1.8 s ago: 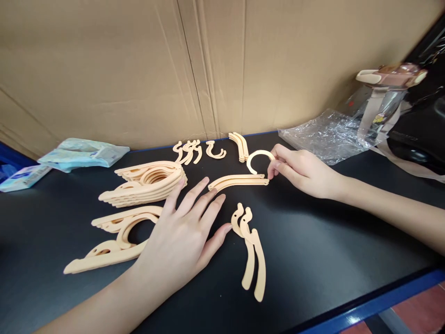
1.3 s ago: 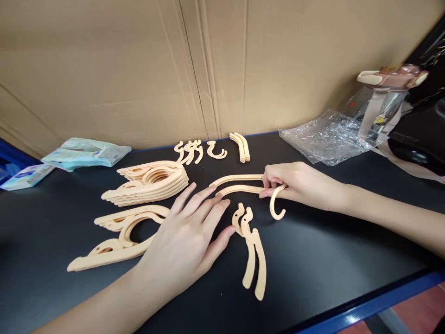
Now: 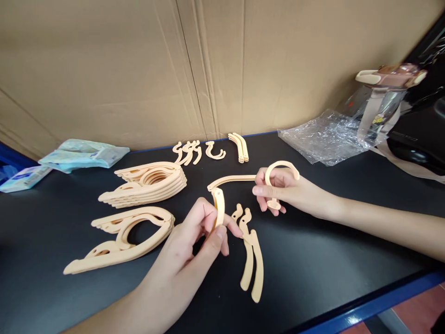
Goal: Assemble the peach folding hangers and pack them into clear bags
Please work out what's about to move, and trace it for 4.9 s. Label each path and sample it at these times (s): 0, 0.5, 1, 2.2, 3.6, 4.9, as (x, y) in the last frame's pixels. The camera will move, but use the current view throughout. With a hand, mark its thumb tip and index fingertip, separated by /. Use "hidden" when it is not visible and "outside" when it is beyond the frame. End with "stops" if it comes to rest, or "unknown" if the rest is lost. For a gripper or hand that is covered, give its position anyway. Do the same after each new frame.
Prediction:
peach hanger hook: (273, 173) (266, 176) (263, 177) (256, 182) (256, 186) (256, 187)
peach curved hanger arm: (219, 212) (233, 233) (232, 230) (233, 227) (238, 227) (241, 228)
left hand: (221, 222)/(208, 239) (235, 235)/(237, 238) (232, 235)/(239, 227) (235, 230)/(247, 227) (231, 229)/(251, 216) (238, 231)/(255, 219)
right hand: (250, 193)/(264, 193) (252, 193)/(242, 177) (270, 208)/(244, 173) (253, 191)/(259, 193) (248, 198)/(261, 196) (250, 197)/(261, 193)

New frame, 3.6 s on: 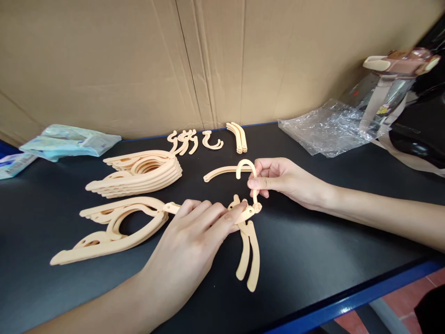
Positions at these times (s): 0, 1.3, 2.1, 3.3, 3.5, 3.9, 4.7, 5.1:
peach hanger hook: (253, 174) (253, 175) (254, 172) (201, 148) (200, 148) (205, 158) (220, 162) (225, 162)
peach curved hanger arm: (233, 218) (237, 219) (232, 219) (202, 216) (196, 222) (196, 231) (207, 229) (211, 230)
peach curved hanger arm: (229, 169) (229, 169) (229, 169) (244, 175) (247, 173) (245, 160) (251, 190) (253, 190)
left hand: (226, 220)/(247, 207) (233, 222)/(251, 210) (229, 224)/(243, 205) (221, 193)/(218, 171) (216, 189)/(215, 176) (217, 200)/(225, 190) (226, 202)/(227, 180) (227, 206)/(235, 187)
right hand: (244, 188)/(259, 186) (247, 187)/(258, 184) (245, 189)/(261, 181) (255, 177)/(255, 177) (261, 178)/(263, 173) (257, 163)/(257, 172) (250, 193)/(266, 188) (250, 196)/(266, 188)

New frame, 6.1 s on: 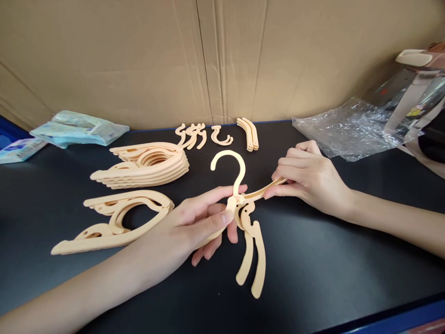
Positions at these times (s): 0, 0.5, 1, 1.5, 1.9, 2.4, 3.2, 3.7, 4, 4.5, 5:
peach hanger hook: (237, 160) (237, 161) (238, 159) (243, 173) (223, 175) (228, 173) (214, 166) (223, 169) (236, 176) stops
peach curved hanger arm: (217, 233) (214, 234) (217, 234) (208, 235) (202, 255) (196, 258) (191, 260) (193, 259) (197, 267) (197, 273) (195, 275)
peach curved hanger arm: (265, 190) (265, 193) (266, 198) (265, 197) (266, 198) (268, 202) (267, 219) (269, 205) stops
left hand: (237, 209)/(244, 188) (241, 209)/(249, 195) (244, 210)/(249, 201) (238, 191)/(239, 212) (237, 199)/(238, 215) (241, 199)/(242, 204) (245, 218)/(229, 208) (233, 191)/(239, 208) (244, 202)/(248, 217) (249, 210)/(245, 232) (246, 210)/(243, 235)
right hand: (264, 195)/(280, 186) (263, 195)/(280, 186) (266, 200)/(281, 193) (258, 209)/(284, 192) (258, 208)/(287, 194) (260, 212)/(292, 198) (256, 232)/(296, 211) (260, 216)/(295, 200) (258, 215)/(293, 200) (258, 216)/(289, 197) (259, 217)/(289, 197)

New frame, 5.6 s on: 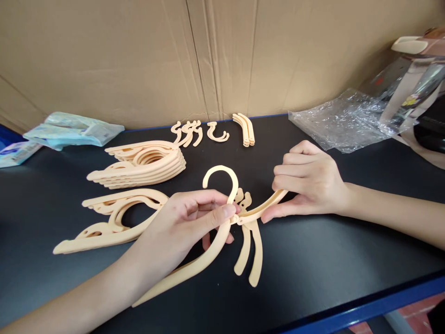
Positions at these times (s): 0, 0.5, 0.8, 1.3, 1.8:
peach curved hanger arm: (193, 267) (193, 264) (195, 264) (200, 261) (202, 254)
left hand: (245, 206)/(247, 216) (243, 212)/(244, 219) (243, 213)/(242, 223) stops

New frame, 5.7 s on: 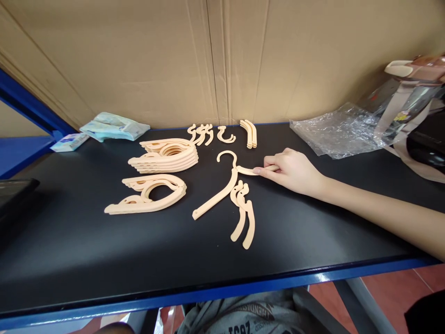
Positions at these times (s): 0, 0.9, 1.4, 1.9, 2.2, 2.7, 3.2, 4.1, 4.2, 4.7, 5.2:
peach hanger hook: (232, 156) (232, 156) (232, 156) (240, 150) (244, 149) (255, 165) (261, 160) (259, 157) stops
peach curved hanger arm: (216, 199) (216, 199) (216, 199) (220, 176) (232, 179) (252, 184) (253, 178) (254, 179) (253, 182) (251, 187) (252, 190)
peach curved hanger arm: (254, 172) (254, 172) (254, 172) (263, 170) (291, 161) (303, 160) (300, 157) (293, 156) (290, 156) (284, 155) (287, 157)
peach notched hanger extension: (251, 217) (251, 217) (251, 217) (244, 222) (234, 166) (234, 180) (228, 168) (216, 184) (218, 186) (219, 195) (221, 199)
right hand: (253, 168)/(278, 175) (254, 171)/(270, 170) (256, 173)/(250, 164) (254, 175)/(250, 169) (254, 189)/(239, 177) (253, 195)/(248, 182) (262, 185)/(258, 187) (256, 192)/(261, 190) (255, 194)/(260, 192) (255, 202)/(260, 197) (254, 204)/(258, 201)

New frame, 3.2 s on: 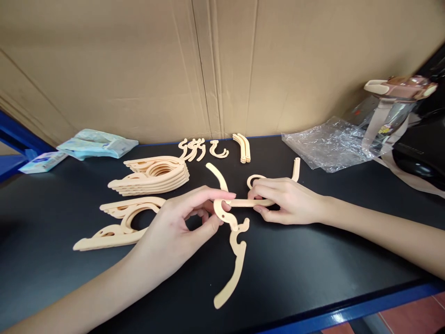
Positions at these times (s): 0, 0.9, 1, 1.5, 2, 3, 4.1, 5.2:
peach hanger hook: (256, 177) (254, 175) (252, 176) (252, 177) (252, 177) (249, 183) (256, 171) (252, 172)
peach curved hanger arm: (249, 202) (250, 206) (249, 209) (247, 215) (248, 219) (247, 222) (245, 218) (240, 222)
peach curved hanger arm: (296, 173) (289, 172) (286, 173) (280, 172) (283, 175) (282, 176) (281, 170) (277, 172)
peach notched hanger extension: (222, 191) (208, 210) (210, 212) (212, 221) (214, 227) (222, 233) (232, 204) (236, 208)
left hand: (219, 211)/(234, 203) (219, 207)/(199, 228) (220, 210)/(203, 229) (229, 227)/(203, 238) (234, 232)/(204, 236) (224, 233)/(206, 241) (221, 216)/(232, 227) (223, 229)/(234, 221)
right hand: (259, 206)/(255, 208) (252, 215)/(258, 212) (252, 218)/(257, 214) (253, 229)/(258, 221) (251, 231)/(256, 225) (252, 234)/(255, 227) (250, 226)/(260, 206) (252, 230)/(246, 194)

